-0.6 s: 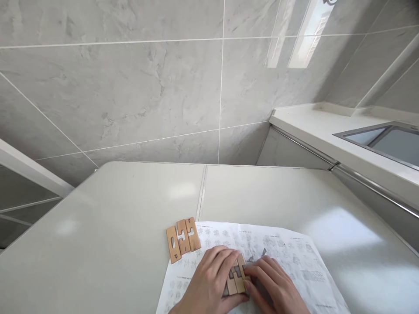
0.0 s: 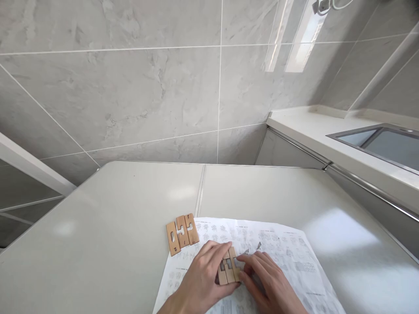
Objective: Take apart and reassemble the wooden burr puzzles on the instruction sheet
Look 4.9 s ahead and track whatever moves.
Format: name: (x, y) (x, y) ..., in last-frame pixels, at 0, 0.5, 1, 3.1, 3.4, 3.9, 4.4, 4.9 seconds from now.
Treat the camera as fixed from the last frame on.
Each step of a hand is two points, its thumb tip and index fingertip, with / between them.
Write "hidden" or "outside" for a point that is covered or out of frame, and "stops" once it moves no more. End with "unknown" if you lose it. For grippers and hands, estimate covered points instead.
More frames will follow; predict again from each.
flat brown wooden piece with oval slot: (173, 238) (173, 238) (173, 238) (175, 239) (177, 237) (178, 242) (181, 239) (192, 241)
flat brown wooden piece with T-shaped notch: (182, 231) (182, 231) (182, 231) (184, 232) (185, 231) (186, 235) (189, 232) (195, 231)
flat brown wooden piece with C-shaped notch: (192, 229) (192, 229) (192, 229) (194, 229) (195, 228) (196, 230) (196, 225) (197, 221)
pale notched wooden bar: (222, 273) (170, 290) (157, 285) (163, 281) stops
pale notched wooden bar: (228, 269) (177, 281) (164, 277) (170, 272) stops
pale notched wooden bar: (234, 263) (184, 272) (171, 266) (177, 264) stops
left hand: (236, 282)/(237, 245) (182, 287)/(179, 252) (170, 277)/(161, 250) (164, 234)/(171, 226) (169, 229)/(178, 221) (176, 229)/(191, 228) (183, 230)/(189, 225) (189, 238)/(189, 230)
right hand: (242, 270)/(237, 264) (246, 272)/(240, 265) (246, 272)/(240, 268) (246, 269)/(239, 272) stops

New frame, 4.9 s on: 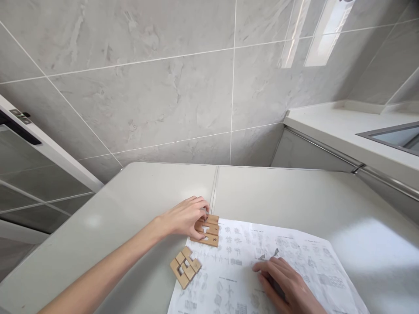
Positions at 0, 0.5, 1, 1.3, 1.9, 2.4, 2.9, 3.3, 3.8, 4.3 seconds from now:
flat brown wooden piece with oval slot: (206, 239) (247, 269) (241, 269) (244, 271) (245, 274) (253, 286) (255, 289) (282, 249) (272, 244) (269, 244)
flat brown wooden piece with T-shaped notch: (209, 229) (245, 254) (239, 253) (240, 257) (243, 260) (252, 274) (256, 259) stops
flat brown wooden piece with C-shaped notch: (211, 220) (244, 241) (240, 241) (240, 241) (238, 245) (243, 252) (245, 246) (242, 234) (256, 253) (255, 252)
pale notched wooden bar: (179, 274) (180, 273) (181, 272) (188, 261) (192, 251) (194, 243) stops
pale notched wooden bar: (185, 266) (187, 267) (188, 267) (193, 252) (196, 242) (199, 235) stops
pale notched wooden bar: (192, 259) (193, 260) (194, 261) (198, 244) (202, 234) (204, 226) stops
left hand: (203, 236)/(203, 228) (245, 271)/(241, 251) (191, 298)/(193, 249) (203, 278)/(197, 244) (227, 246)/(227, 237) (243, 257)/(235, 257) (244, 240)/(240, 252) (240, 235)/(243, 247) (255, 256)/(256, 268) (255, 255)/(253, 274)
right hand: (261, 275)/(254, 277) (267, 270)/(258, 266) (254, 286)/(240, 259) (257, 283)/(242, 259) (255, 277)/(242, 264) (263, 288)/(254, 281) (270, 287)/(266, 290) (284, 255)/(275, 258) (275, 258)/(264, 237) (274, 261)/(264, 231)

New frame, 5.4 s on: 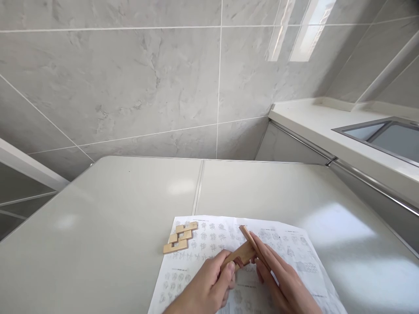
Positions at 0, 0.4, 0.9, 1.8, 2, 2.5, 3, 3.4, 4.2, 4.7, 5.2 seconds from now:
flat brown wooden piece with oval slot: (253, 244) (249, 247) (240, 252) (241, 259) (241, 258) (241, 260) (241, 263) (242, 258) (219, 230) (218, 229) (221, 231)
flat brown wooden piece with T-shaped notch: hidden hidden hidden hidden hidden hidden hidden hidden (239, 266) (247, 275) (255, 255)
flat brown wooden piece with C-shaped notch: (240, 255) (238, 258) (241, 256) (245, 263) (246, 262) (246, 263) (247, 265) (242, 253) (219, 231) (218, 230) (220, 232)
left hand: (239, 260)/(235, 279) (239, 263)/(235, 282) (244, 262)/(243, 281) (251, 272)/(261, 266) (251, 272)/(261, 274) (253, 274)/(262, 280) (252, 275)/(261, 293) (238, 256)/(244, 277) (218, 236)/(224, 256) (217, 234)/(223, 253) (220, 235)/(222, 258)
right hand: (260, 262)/(250, 232) (259, 265)/(246, 236) (256, 271)/(240, 244) (253, 275)/(243, 248) (255, 274)/(244, 248) (255, 275)/(243, 248) (256, 279)/(243, 251) (257, 281)/(249, 252) (246, 274)/(238, 265) (253, 267)/(254, 277) (257, 256)/(252, 266)

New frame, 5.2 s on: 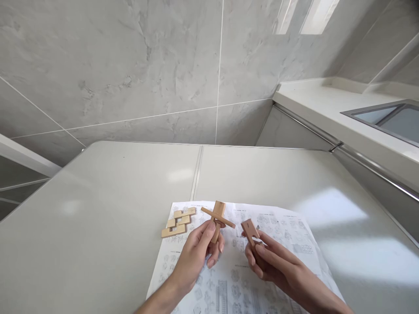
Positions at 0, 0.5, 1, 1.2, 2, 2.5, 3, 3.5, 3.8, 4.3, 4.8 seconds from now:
flat brown wooden piece with oval slot: (218, 217) (231, 230) (234, 237) (232, 239) (249, 251) (252, 251) (253, 250) (278, 212) (295, 212) stops
flat brown wooden piece with T-shaped notch: (253, 240) (255, 243) (255, 246) (254, 251) (240, 248) (236, 244) (236, 242) (273, 208) (286, 210) (291, 212) (292, 212)
flat brown wooden piece with C-shaped notch: (217, 218) (232, 233) (236, 241) (239, 245) (242, 256) (243, 257) (244, 253) (270, 208) (289, 207) (293, 206) (295, 211)
left hand: (217, 221)/(219, 242) (238, 241)/(243, 259) (241, 248)/(243, 272) (244, 253)/(253, 281) (249, 264)/(248, 287) (248, 281)/(245, 298) (243, 268)/(242, 297) (235, 242)/(234, 268) (235, 243)/(231, 267) (236, 244)/(231, 266) (240, 248)/(233, 267)
right hand: (255, 240)/(249, 249) (256, 251)/(238, 246) (256, 250)/(238, 241) (258, 248)/(242, 239) (251, 247)/(248, 255) (250, 250)/(248, 268) (251, 254)/(250, 275) (270, 223)/(267, 233) (283, 215)/(283, 217) (288, 215)/(293, 217) (275, 219)/(277, 228)

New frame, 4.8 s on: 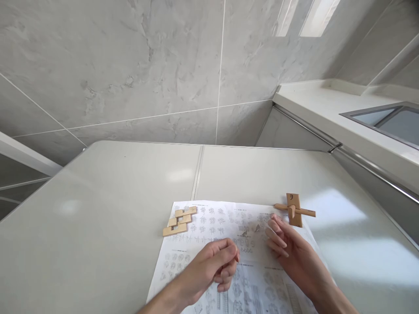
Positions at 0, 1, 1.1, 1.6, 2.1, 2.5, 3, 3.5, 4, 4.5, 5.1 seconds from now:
pale notched wooden bar: (175, 229) (175, 230) (175, 230) (209, 240) (235, 250) (234, 254) (234, 258) (237, 261) (241, 252) (245, 248) (244, 264)
pale notched wooden bar: (180, 220) (181, 221) (181, 221) (213, 233) (242, 244) (235, 244) stops
pale notched wooden bar: (186, 211) (187, 211) (187, 211) (214, 220) (235, 227) (232, 230) (230, 231) (229, 229) (230, 231) (230, 230) (246, 240)
left hand: (241, 245)/(234, 265) (181, 234)/(185, 209) (180, 233)/(183, 209) (212, 241)/(211, 216) (243, 254)/(236, 233) (224, 230)/(227, 231) (226, 237)/(226, 236) (222, 233)/(223, 233) (226, 236)/(224, 237) (224, 233)/(225, 233) (240, 246)/(239, 241)
right hand: (276, 218)/(278, 227) (262, 224)/(259, 229) (262, 224)/(259, 229) (263, 223)/(260, 232) (259, 227)/(257, 240) (248, 252)/(240, 252) (248, 256)/(236, 252) (251, 256)/(243, 257) (254, 254)/(246, 253) (254, 247)/(247, 245) (249, 265)/(244, 258)

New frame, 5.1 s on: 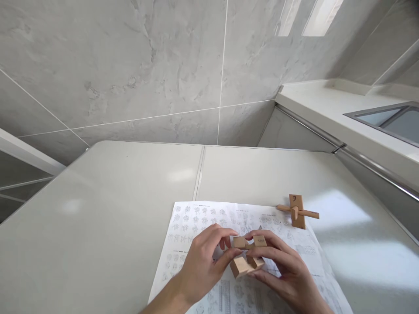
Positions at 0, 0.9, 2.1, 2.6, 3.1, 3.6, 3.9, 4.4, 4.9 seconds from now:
pale notched wooden bar: (246, 265) (262, 242) (247, 280) (247, 278) (250, 264) (249, 264) (249, 262) (243, 248) (225, 224)
pale notched wooden bar: (249, 242) (245, 254) (246, 273) (257, 295) (257, 287) (258, 288) (257, 283) (247, 264) (229, 235)
left hand: (242, 248)/(241, 242) (236, 237)/(231, 249) (249, 264)/(251, 266) (253, 269)/(250, 258) (252, 273)/(251, 255) (250, 275)/(251, 255) (250, 269)/(251, 253) (259, 295)/(246, 244) (238, 249)/(225, 218)
right hand: (251, 266)/(246, 260) (276, 237)/(264, 240) (256, 291)/(252, 274) (250, 279)/(250, 270) (251, 265)/(247, 263) (253, 264)/(247, 264) (252, 259)/(247, 259) (261, 248)/(252, 249) (250, 253)/(239, 236)

